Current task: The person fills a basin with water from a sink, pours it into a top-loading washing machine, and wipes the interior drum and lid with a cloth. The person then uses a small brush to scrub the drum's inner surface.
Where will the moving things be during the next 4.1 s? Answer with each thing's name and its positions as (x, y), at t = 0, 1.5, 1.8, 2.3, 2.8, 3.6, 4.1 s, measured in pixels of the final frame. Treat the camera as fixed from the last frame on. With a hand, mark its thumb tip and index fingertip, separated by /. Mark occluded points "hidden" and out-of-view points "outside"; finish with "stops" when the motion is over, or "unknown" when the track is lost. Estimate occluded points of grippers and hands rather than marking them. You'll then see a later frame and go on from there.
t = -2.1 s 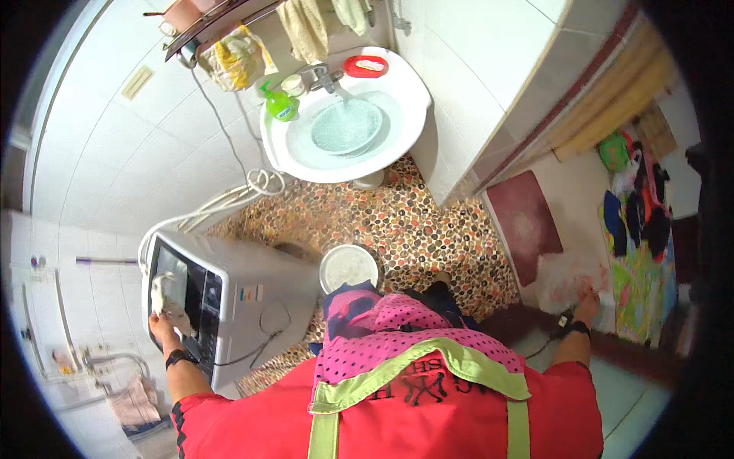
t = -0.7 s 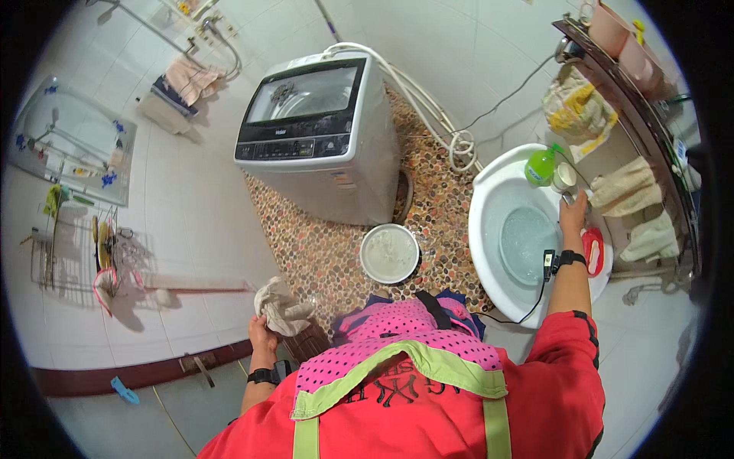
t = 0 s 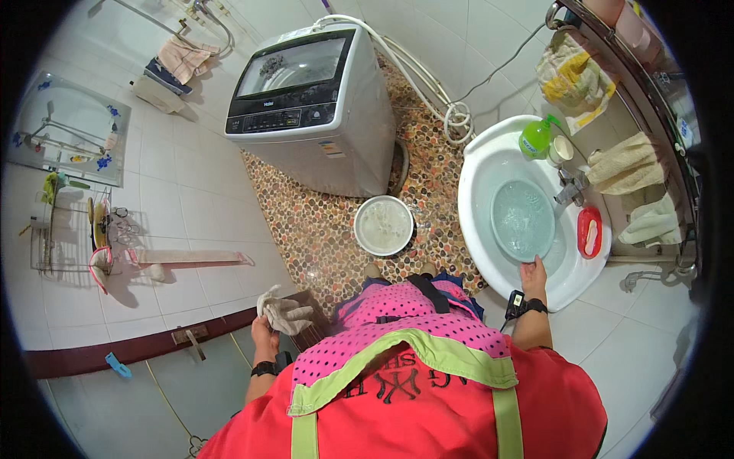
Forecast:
light blue plastic basin: (523, 220) (480, 150) (375, 57) (351, 6) (395, 3) outside (341, 6)
off-white cleaning cloth: (283, 312) (290, 305) (281, 320) (280, 325) (296, 317) (310, 344) (311, 338)
left hand: (265, 314)/(266, 307) (276, 313)/(276, 310) (272, 328)/(271, 326) (274, 339)/(273, 339) (285, 334)/(285, 333) (300, 359)/(299, 356) (301, 354)/(301, 354)
right hand: (539, 254)/(533, 254) (522, 191)/(519, 187) (437, 69)/(438, 71) (404, 9)/(410, 16) (443, 15)/(445, 20) outside outside

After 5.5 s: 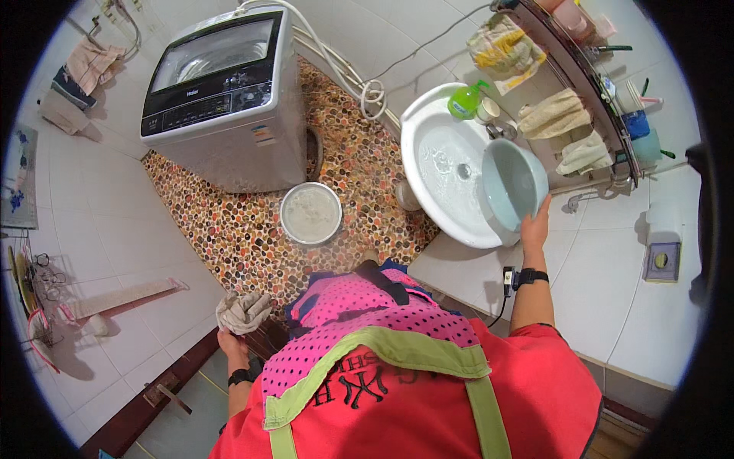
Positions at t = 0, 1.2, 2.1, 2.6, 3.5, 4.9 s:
light blue plastic basin: (513, 185) (465, 160) (359, 112) (339, 116) (446, 131) (454, 165)
off-white cleaning cloth: (242, 311) (250, 348) (254, 354) (285, 370) (267, 345) (291, 357)
left hand: (225, 323)/(226, 318) (239, 361)/(240, 359) (247, 367)/(248, 364) (277, 379)/(278, 376) (258, 358)/(260, 357) (280, 369)/(281, 367)
right hand: (530, 214)/(550, 193) (477, 192)/(473, 187) (391, 132)/(387, 134) (362, 114)/(358, 117) (475, 155)/(470, 155) (485, 181)/(482, 184)

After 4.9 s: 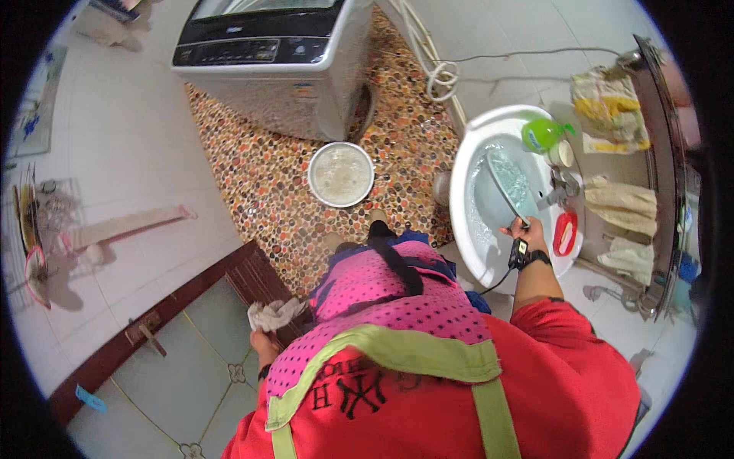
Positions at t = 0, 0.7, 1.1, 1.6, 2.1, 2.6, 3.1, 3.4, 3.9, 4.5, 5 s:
light blue plastic basin: (501, 187) (488, 200) (359, 121) (350, 133) (344, 169) (313, 187) (301, 200) (288, 199) (257, 189) (214, 168) (173, 155)
off-white cleaning cloth: (273, 314) (277, 301) (271, 336) (268, 322) (271, 234) (295, 263) (299, 273) (305, 267) (303, 251) (291, 217) (378, 210)
left hand: (259, 323)/(261, 321) (262, 315)/(262, 311) (267, 350)/(267, 348) (263, 329)/(264, 329) (255, 246)/(263, 236) (291, 232)/(292, 219) (291, 249)/(290, 237) (287, 246)/(286, 237) (271, 237)/(271, 229) (214, 211)/(224, 204) (174, 183)/(179, 180)
right hand: (524, 218)/(520, 219) (517, 240)/(509, 229) (398, 133)/(399, 139) (389, 161)/(389, 159) (384, 200)/(383, 194) (358, 217)/(355, 193) (540, 172)/(535, 170) (563, 169)/(554, 165) (362, 242)/(354, 202) (294, 216)/(295, 198) (376, 226)/(386, 211)

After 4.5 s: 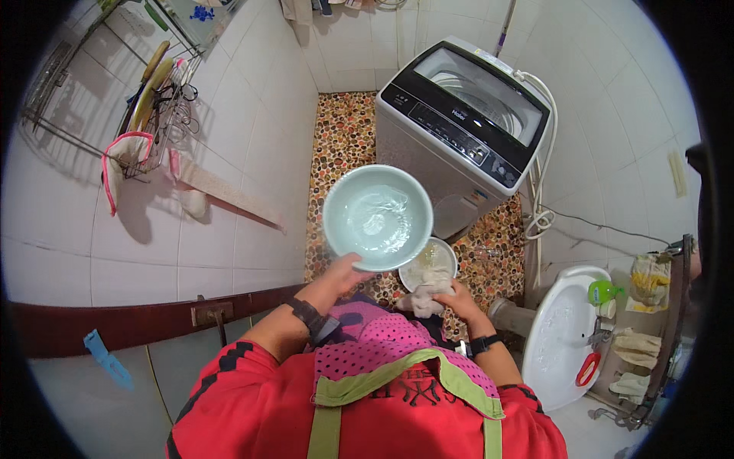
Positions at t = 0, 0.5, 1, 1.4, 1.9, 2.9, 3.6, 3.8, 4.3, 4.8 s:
light blue plastic basin: (377, 217) (319, 172) (314, 129) (317, 122) (389, 45) (371, 70) (380, 207) (485, 262) (573, 295) (575, 301)
off-white cleaning cloth: (427, 295) (474, 314) (475, 308) (466, 302) (453, 293) (454, 295) (454, 373) (432, 396) (417, 413) hidden
left hand: (361, 254)/(363, 251) (309, 198)/(311, 197) (306, 151)/(306, 153) (302, 138)/(298, 137) (365, 61)/(358, 45) (347, 91)/(339, 68) (357, 221)/(360, 221) (450, 252)/(456, 242) (557, 294)/(564, 264) (551, 318)/(562, 293)
right hand: (433, 296)/(434, 281) (469, 327)/(477, 317) (467, 318)/(475, 317) (454, 310)/(463, 308) (442, 301)/(451, 298) (442, 303)/(455, 300) (445, 381)/(460, 378) (426, 402)/(440, 400) (407, 414)/(414, 414) (412, 447)/(415, 446)

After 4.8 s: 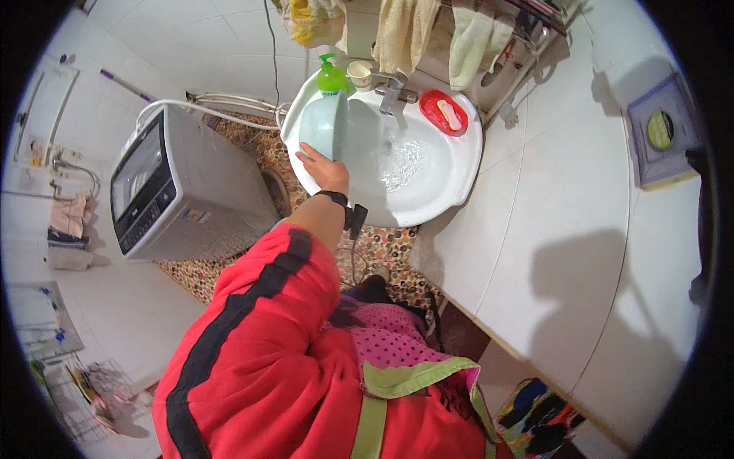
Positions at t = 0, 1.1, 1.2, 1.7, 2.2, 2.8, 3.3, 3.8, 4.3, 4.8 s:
light blue plastic basin: (323, 126) (218, 203) (171, 228) (116, 271) (108, 256) (114, 219) (120, 201) (139, 185) (153, 180) (149, 176)
off-white cleaning cloth: hidden hidden hidden (240, 262) (146, 203) (135, 192) (136, 190) (134, 183) stops
left hand: (331, 164)/(302, 145) (215, 244)/(223, 231) (173, 268)/(181, 256) (124, 293)/(130, 286) (113, 276)/(118, 271) (110, 240)/(117, 237) (115, 221)/(122, 218) (127, 203)/(135, 199) (140, 196)/(148, 196) (137, 191)/(143, 188)
right hand: (441, 360)/(452, 351) (410, 317)/(423, 302) (385, 318)/(398, 302) (239, 262)/(246, 246) (139, 185)/(147, 175) (135, 209)/(133, 191) (136, 202)/(135, 186) (137, 188)/(137, 173) (129, 195)/(130, 178) (129, 197)/(129, 179)

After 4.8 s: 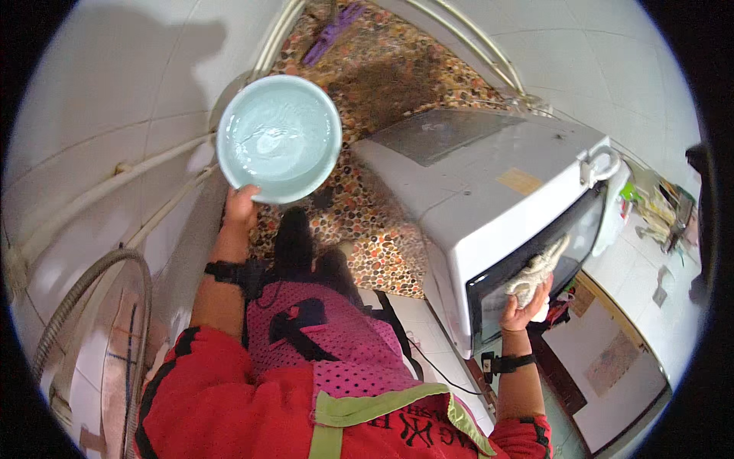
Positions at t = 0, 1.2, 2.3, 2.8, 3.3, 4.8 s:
light blue plastic basin: (279, 139) (377, 123) (442, 47) (297, 123) (411, 131) (321, 115)
left hand: (257, 185)/(249, 166) (305, 180)/(305, 122) (395, 73)/(383, 39) (266, 167)/(254, 136) (334, 161)/(335, 89) (261, 153)/(264, 105)
right hand: (512, 297)/(543, 278) (498, 283)/(526, 268) (503, 282)/(529, 268) (509, 286)/(537, 270) (504, 283)/(529, 269) (500, 275)/(526, 261)

